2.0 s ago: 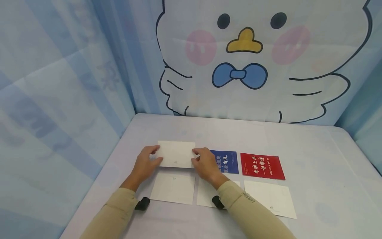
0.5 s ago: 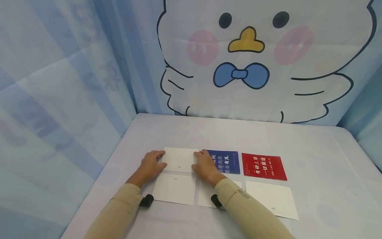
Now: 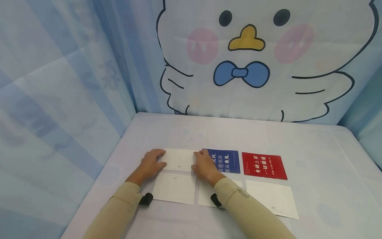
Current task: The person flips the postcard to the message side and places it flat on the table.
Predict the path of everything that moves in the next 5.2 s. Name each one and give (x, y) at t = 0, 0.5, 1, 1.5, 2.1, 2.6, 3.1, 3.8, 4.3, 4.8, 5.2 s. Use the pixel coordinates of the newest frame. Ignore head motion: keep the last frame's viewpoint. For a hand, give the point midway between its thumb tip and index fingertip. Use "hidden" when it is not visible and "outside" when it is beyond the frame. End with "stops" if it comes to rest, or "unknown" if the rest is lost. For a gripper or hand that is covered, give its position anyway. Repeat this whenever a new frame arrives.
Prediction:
left hand: (166, 156) (167, 157) (167, 157) (178, 155) (206, 159) (208, 163) (205, 154) (200, 146) (203, 152) (204, 156) (204, 158)
right hand: (195, 157) (194, 158) (194, 158) (202, 159) (228, 162) (230, 166) (233, 161) (237, 153) (234, 157) (235, 160) (234, 162)

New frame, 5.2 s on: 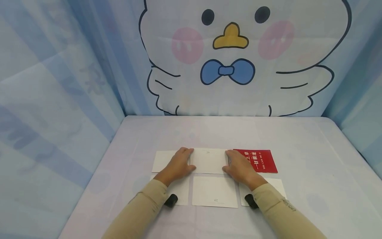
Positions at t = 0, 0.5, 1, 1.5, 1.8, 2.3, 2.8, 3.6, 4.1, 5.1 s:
left hand: (195, 157) (196, 159) (197, 161) (197, 162) (198, 162) (212, 160) (233, 161) (240, 163) (241, 163) (238, 152)
right hand: (225, 160) (225, 161) (224, 163) (224, 164) (224, 164) (241, 162) (261, 162) (264, 164) (265, 164) (273, 155)

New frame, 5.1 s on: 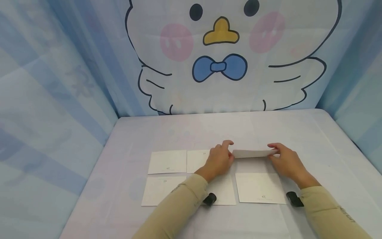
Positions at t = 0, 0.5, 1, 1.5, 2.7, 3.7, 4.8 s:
red postcard with white back: (254, 153) (253, 151) (250, 153) (249, 155) (249, 159) stops
left hand: (233, 149) (232, 147) (233, 152) (234, 155) (235, 159) stops
right hand: (269, 150) (272, 147) (267, 152) (266, 155) (265, 158) stops

